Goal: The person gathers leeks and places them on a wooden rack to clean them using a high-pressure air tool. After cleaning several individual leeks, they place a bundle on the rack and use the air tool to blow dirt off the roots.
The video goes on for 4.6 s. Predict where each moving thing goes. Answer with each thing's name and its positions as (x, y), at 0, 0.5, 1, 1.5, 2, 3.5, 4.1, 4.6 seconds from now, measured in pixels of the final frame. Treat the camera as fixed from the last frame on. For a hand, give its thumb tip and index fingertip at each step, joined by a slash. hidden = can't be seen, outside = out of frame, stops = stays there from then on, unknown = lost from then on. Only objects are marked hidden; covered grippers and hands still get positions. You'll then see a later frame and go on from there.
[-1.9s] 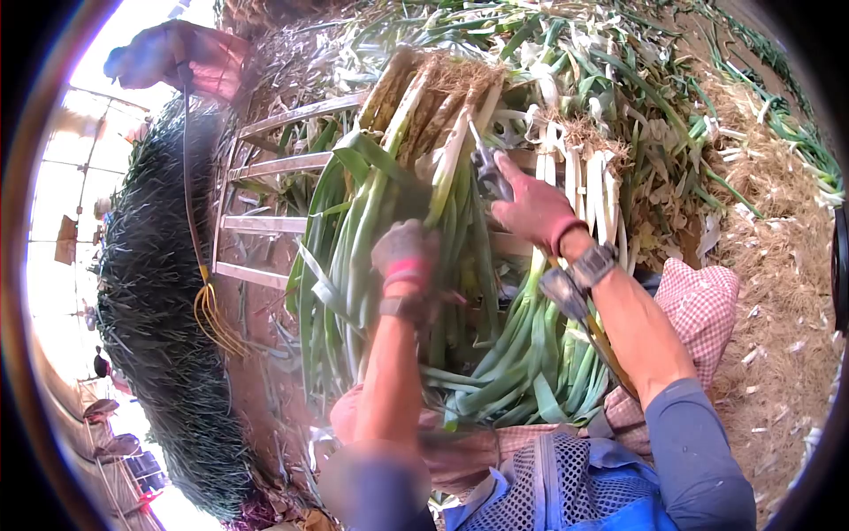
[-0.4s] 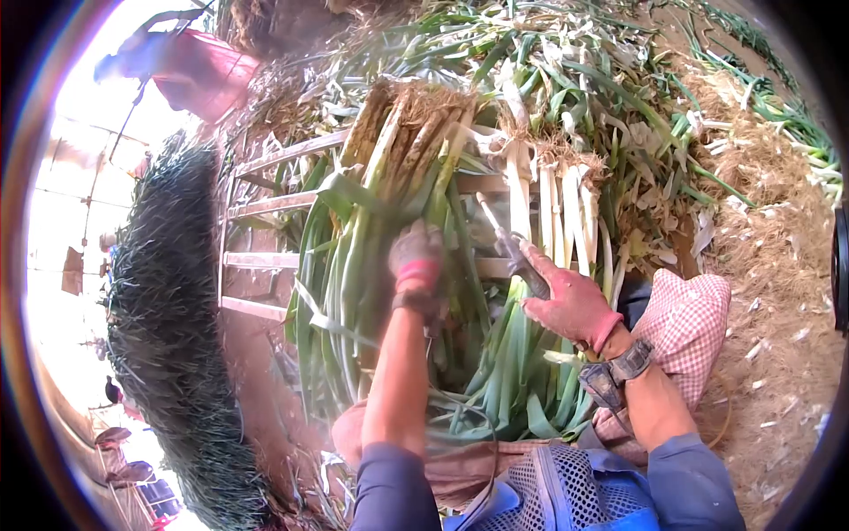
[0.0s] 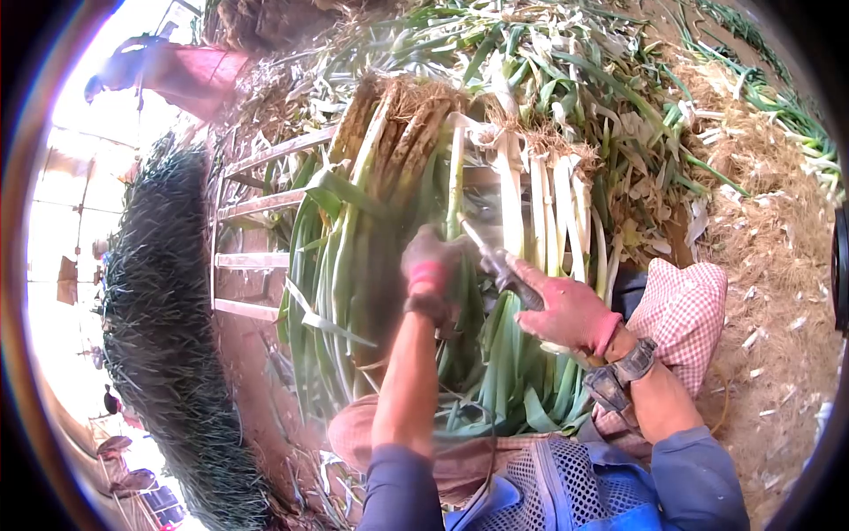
air blow gun with metal nozzle: (501, 268) (497, 236) (491, 206) (521, 312) (490, 304) (443, 234) (432, 227) (424, 170)
leek: (454, 219) (454, 233) (460, 250) (481, 291) (481, 222) stops
pair of leeks: hidden hidden hidden hidden (347, 222) (378, 237) stops
left hand: (469, 235)/(437, 234) (466, 247)/(434, 244) (468, 269)/(454, 269) (490, 319)/(473, 319) (356, 242)/(337, 232) (396, 275)/(389, 259) (389, 273)/(378, 258) (400, 278)/(387, 260)
right hand: (526, 308)/(519, 251) (506, 261)/(503, 211) (510, 245)/(505, 199) (542, 351)/(535, 289) (512, 350)/(503, 288) (465, 277)/(460, 217) (447, 267)/(447, 207) (438, 201)/(442, 152)

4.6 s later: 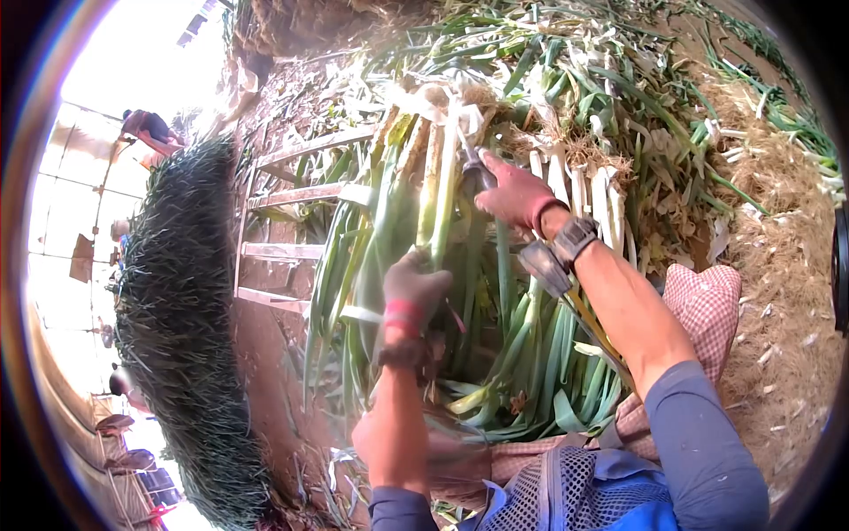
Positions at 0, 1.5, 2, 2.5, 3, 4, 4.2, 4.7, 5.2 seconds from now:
air blow gun with metal nozzle: (475, 170) (479, 275) (469, 184) (533, 297) (579, 253) (453, 290) (457, 247) (438, 172) (514, 275)
pair of leeks: (432, 232) (510, 347) stops
leek: hidden (437, 253) (441, 245) (466, 262) (549, 266) (530, 256) stops
leek: hidden hidden hidden hidden hidden (402, 232) (403, 238) (400, 234) (415, 267)
left hand: (445, 273)/(431, 255) (435, 278)/(418, 269) (451, 283)/(427, 268) (466, 296)/(450, 292) (549, 281)/(536, 274) (414, 264)/(402, 257) (412, 264)/(402, 257) (415, 267)/(415, 257) (442, 280)/(442, 268)
right hand: (488, 200)/(491, 154) (498, 315)/(492, 258) (481, 210)/(480, 159) (554, 339)/(545, 274) (587, 292)/(592, 237) (473, 327)/(471, 266) (470, 285)/(471, 229) (449, 196)/(454, 155) (536, 324)/(528, 254)

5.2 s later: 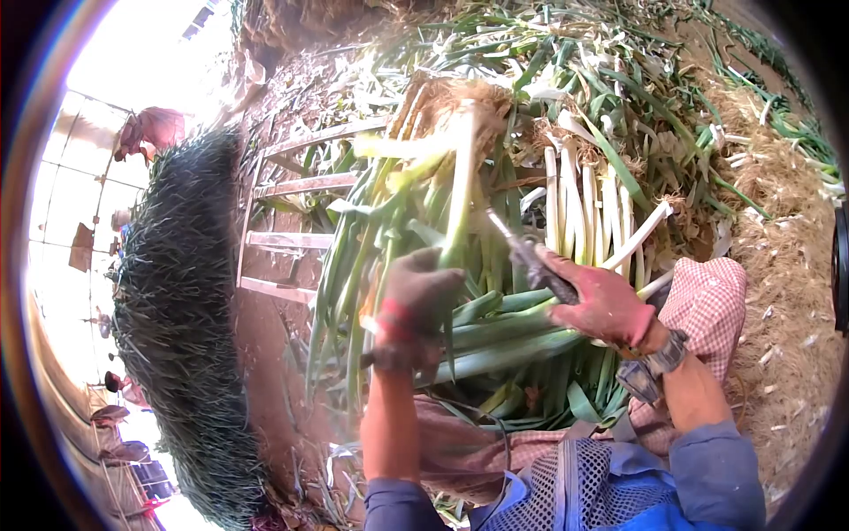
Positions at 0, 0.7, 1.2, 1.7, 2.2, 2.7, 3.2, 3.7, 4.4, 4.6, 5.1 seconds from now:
air blow gun with metal nozzle: (533, 263) (583, 230) (536, 287) (505, 269) (465, 187) (507, 222) (555, 243) (500, 245) (508, 144) (511, 164) (547, 245)
leek: (454, 239) (572, 296) (604, 243) stops
leek: hidden hidden (413, 226) (438, 230) (436, 225) (455, 241) (546, 306) (590, 223) stops
leek leaf scrap: hidden hidden hidden hidden hidden hidden hidden hidden hidden (444, 192) (483, 82)
left hand: (462, 266)/(461, 255) (572, 322)/(558, 315) (418, 255)/(405, 254) (446, 264)/(433, 261) (444, 265)/(430, 253) (462, 278)/(449, 263) (542, 324)/(532, 311) (459, 227)/(452, 216) (457, 207)/(444, 190) (461, 208)/(447, 204) (490, 141)/(489, 136)
right hand: (554, 311)/(546, 243) (593, 267)/(593, 209) (548, 324)/(545, 266) (530, 318)/(521, 255) (475, 213)/(475, 167) (517, 253)/(514, 198) (567, 284)/(564, 223) (515, 282)/(512, 228) (513, 165)/(525, 134) (513, 187)/(525, 150) (556, 290)/(560, 231)

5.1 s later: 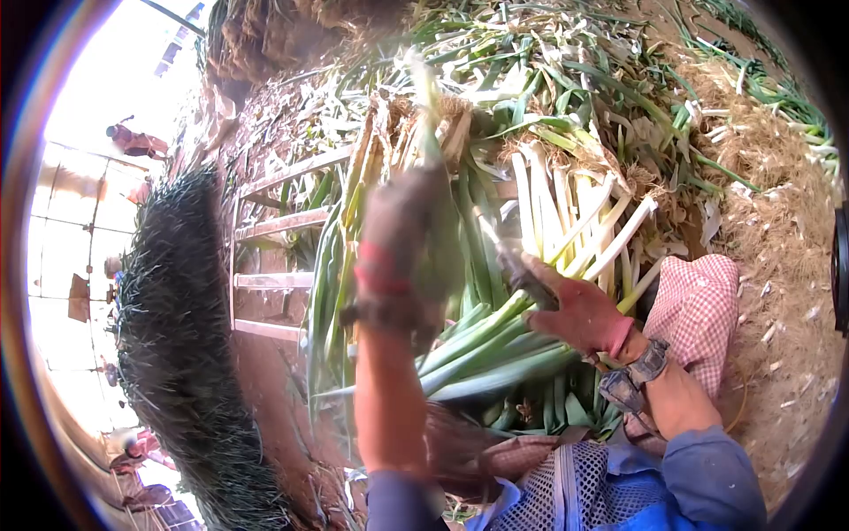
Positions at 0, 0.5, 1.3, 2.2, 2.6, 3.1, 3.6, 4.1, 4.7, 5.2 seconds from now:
air blow gun with metal nozzle: (517, 272) (505, 253) (488, 248) (442, 288) (453, 198) (469, 192) (515, 308) (497, 256) (470, 251) (495, 286)
slender leek: hidden (432, 210) (493, 226) (496, 206) stops
leek: hidden hidden hidden (390, 233) (398, 232) (412, 230) (452, 259) (461, 272) (513, 250) (513, 250)
left hand: (439, 178)/(440, 169) (442, 233)/(421, 218) (483, 281)/(473, 285) (406, 253)/(387, 244) (417, 256)/(393, 251) (427, 263)/(410, 263) (461, 293)/(449, 292) (490, 296)/(480, 305) (416, 234)/(399, 226) (425, 261)/(408, 265)
right hand: (531, 318)/(531, 254) (524, 299)/(524, 242) (505, 289)/(503, 231) (457, 323)/(456, 263) (453, 230)/(469, 181) (471, 222)/(481, 176) (531, 343)/(525, 269) (510, 297)/(513, 233) (474, 281)/(475, 225) (501, 323)/(498, 262)

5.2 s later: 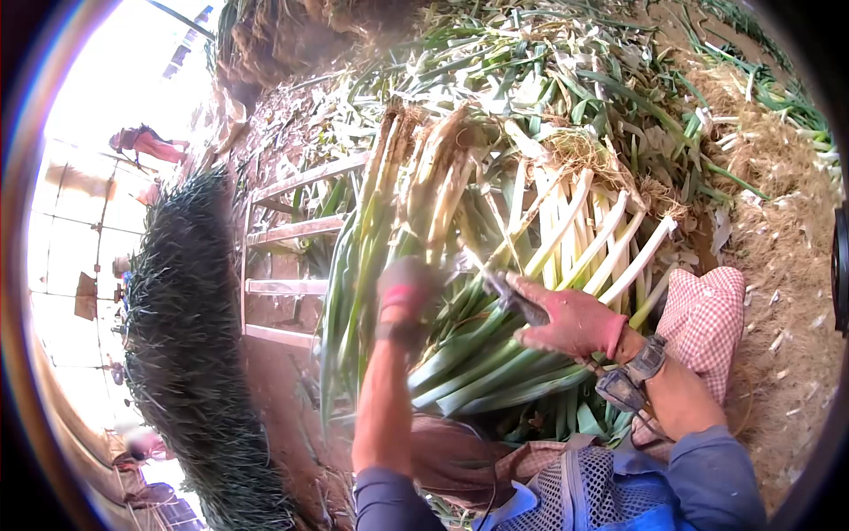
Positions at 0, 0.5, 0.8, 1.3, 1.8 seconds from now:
air blow gun with metal nozzle: (515, 300) (532, 324) (584, 252) (539, 302) (549, 269)
loose leek leaves: (427, 239) (301, 176) (401, 66) hidden hidden
thin leek: (507, 246) (507, 246) (507, 246) (483, 256) (489, 245)
left hand: (443, 273)/(425, 276) (246, 100)/(254, 89) (330, 69)/(334, 42) (470, 271)/(467, 266) (478, 275)/(469, 267)
right hand: (521, 336)/(517, 276) (553, 365)/(528, 295) (589, 288)/(594, 221) (546, 352)/(550, 292) (548, 300)/(563, 249)

